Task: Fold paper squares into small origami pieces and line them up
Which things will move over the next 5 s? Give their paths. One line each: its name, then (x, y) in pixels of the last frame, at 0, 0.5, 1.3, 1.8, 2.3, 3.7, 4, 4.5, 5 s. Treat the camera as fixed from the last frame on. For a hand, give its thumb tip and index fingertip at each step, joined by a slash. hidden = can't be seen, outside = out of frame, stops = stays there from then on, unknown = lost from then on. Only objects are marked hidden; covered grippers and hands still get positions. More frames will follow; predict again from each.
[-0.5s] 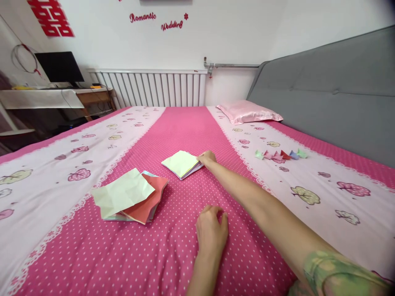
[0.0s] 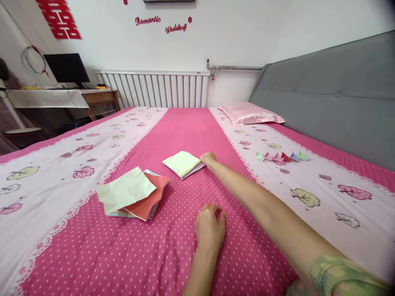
pale green paper square: (182, 162) (180, 162) (235, 210) (236, 200) (227, 205) (242, 209) (254, 214) (244, 205) (243, 208)
left hand: (221, 213)/(222, 211) (221, 213)/(222, 212) (204, 204)/(203, 199) (232, 215)/(227, 196) (223, 204)/(215, 191) (211, 193)/(205, 187) (229, 199)/(225, 190) (239, 213)/(235, 195) (216, 203)/(214, 194)
right hand: (199, 155)/(201, 153) (197, 158)/(198, 156) (264, 221)/(257, 222) (219, 204)/(212, 189) (224, 197)/(223, 183) (255, 220)/(244, 220) (255, 213)/(249, 206) (229, 202)/(225, 190) (251, 190)/(255, 182)

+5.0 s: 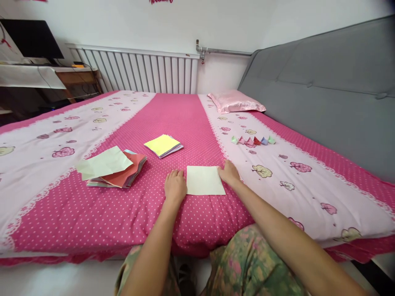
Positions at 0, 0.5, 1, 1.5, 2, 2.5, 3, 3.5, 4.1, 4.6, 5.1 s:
pale green paper square: (205, 180) (199, 177) (194, 171) (194, 176) (195, 180) (196, 181) (194, 163) (188, 167) (189, 165) (191, 172) (193, 175)
left hand: (184, 177)/(184, 171) (178, 181)/(182, 168) (162, 162)/(186, 165) (184, 171)/(187, 166) (183, 173)/(189, 171) (184, 175)/(190, 172) (185, 171)/(189, 164) (184, 170)/(186, 168) (176, 167)/(180, 167) (189, 171)/(192, 169) (192, 174)/(196, 169)
right hand: (216, 167)/(222, 162) (209, 168)/(212, 158) (210, 163)/(208, 149) (210, 163)/(202, 163) (211, 178)/(204, 171) (210, 181)/(204, 176) (202, 169)/(204, 173) (199, 173)/(205, 164) (201, 172)/(202, 168) (197, 177)/(196, 168) (196, 176)/(194, 173)

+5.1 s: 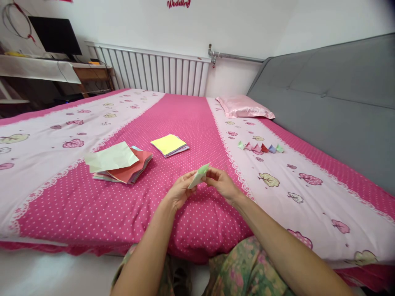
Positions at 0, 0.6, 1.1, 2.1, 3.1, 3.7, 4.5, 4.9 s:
pale green paper square: (199, 176) (197, 174) (197, 172) (203, 171) (203, 174) (209, 186) (210, 183) (214, 183)
left hand: (199, 175)/(202, 170) (194, 169)/(199, 172) (193, 169)/(197, 171) (207, 184)/(206, 188) (197, 173)/(197, 180) (202, 179)/(204, 181) (195, 177)/(201, 169) (207, 187)/(210, 176)
right hand: (202, 178)/(200, 174) (201, 181)/(200, 180) (202, 177)/(204, 179) (206, 175)/(207, 170) (209, 174)/(209, 175) (205, 177)/(204, 177) (212, 172)/(212, 171) (214, 172)/(213, 170)

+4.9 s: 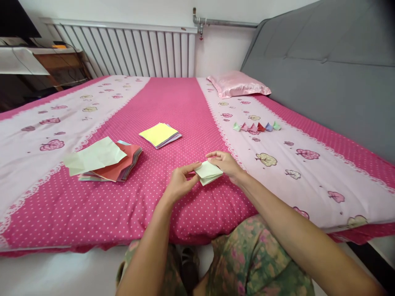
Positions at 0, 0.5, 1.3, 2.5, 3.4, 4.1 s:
pale green paper square: (209, 172) (201, 162) (182, 155) (188, 158) stops
left hand: (201, 176)/(203, 165) (197, 167)/(198, 177) (176, 158)/(180, 161) (178, 157)/(187, 153) (182, 159)/(191, 154) (199, 169)/(200, 163)
right hand: (208, 160)/(206, 158) (216, 146)/(201, 153) (205, 163)/(206, 155) (204, 167)/(196, 162) (201, 162)/(205, 164) (200, 164)/(200, 165)

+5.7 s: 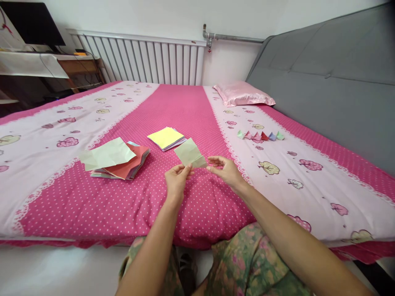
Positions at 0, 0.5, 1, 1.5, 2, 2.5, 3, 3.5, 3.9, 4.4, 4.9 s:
pale green paper square: (190, 154) (200, 161) (199, 162) (197, 161) (198, 159) (201, 160) (202, 162) (199, 159) (197, 158) (200, 163) (211, 180)
left hand: (192, 164)/(191, 167) (191, 168)/(192, 162) (192, 164)/(194, 161) (196, 167)/(197, 160) (200, 170)/(200, 161) (203, 169)/(189, 150) (207, 174)/(205, 175) (202, 169)/(201, 172) (200, 168)/(198, 171) (198, 171)/(199, 171) (209, 180)/(213, 182)
right hand: (207, 168)/(208, 159) (205, 171)/(205, 148) (208, 171)/(200, 167) (205, 172)/(201, 168) (207, 164)/(210, 169) (206, 166)/(205, 163) (209, 162)/(208, 167) (208, 165)/(210, 163) (214, 157)/(217, 152) (227, 149)/(220, 150) (213, 164)/(207, 159)

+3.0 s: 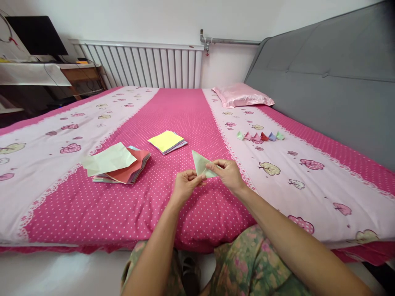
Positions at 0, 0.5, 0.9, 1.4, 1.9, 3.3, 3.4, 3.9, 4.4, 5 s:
pale green paper square: (202, 165) (198, 162) (197, 161) (200, 166) (210, 183) (210, 175) (211, 174) (209, 180) (201, 174) (207, 182)
left hand: (207, 176)/(204, 177) (201, 172)/(200, 174) (199, 170)/(198, 173) (198, 174)/(199, 174) (209, 183)/(213, 184) (200, 170)/(208, 169) (204, 171)/(210, 166) (206, 182)/(209, 169) (196, 177)/(197, 160) (207, 175)/(207, 179)
right hand: (208, 165)/(208, 170) (207, 168)/(210, 165) (213, 160)/(216, 155) (226, 151)/(218, 153) (212, 167)/(206, 162) (207, 172)/(201, 162) (208, 171)/(203, 161) (210, 175)/(198, 166) (213, 175)/(199, 164) (206, 171)/(203, 168)

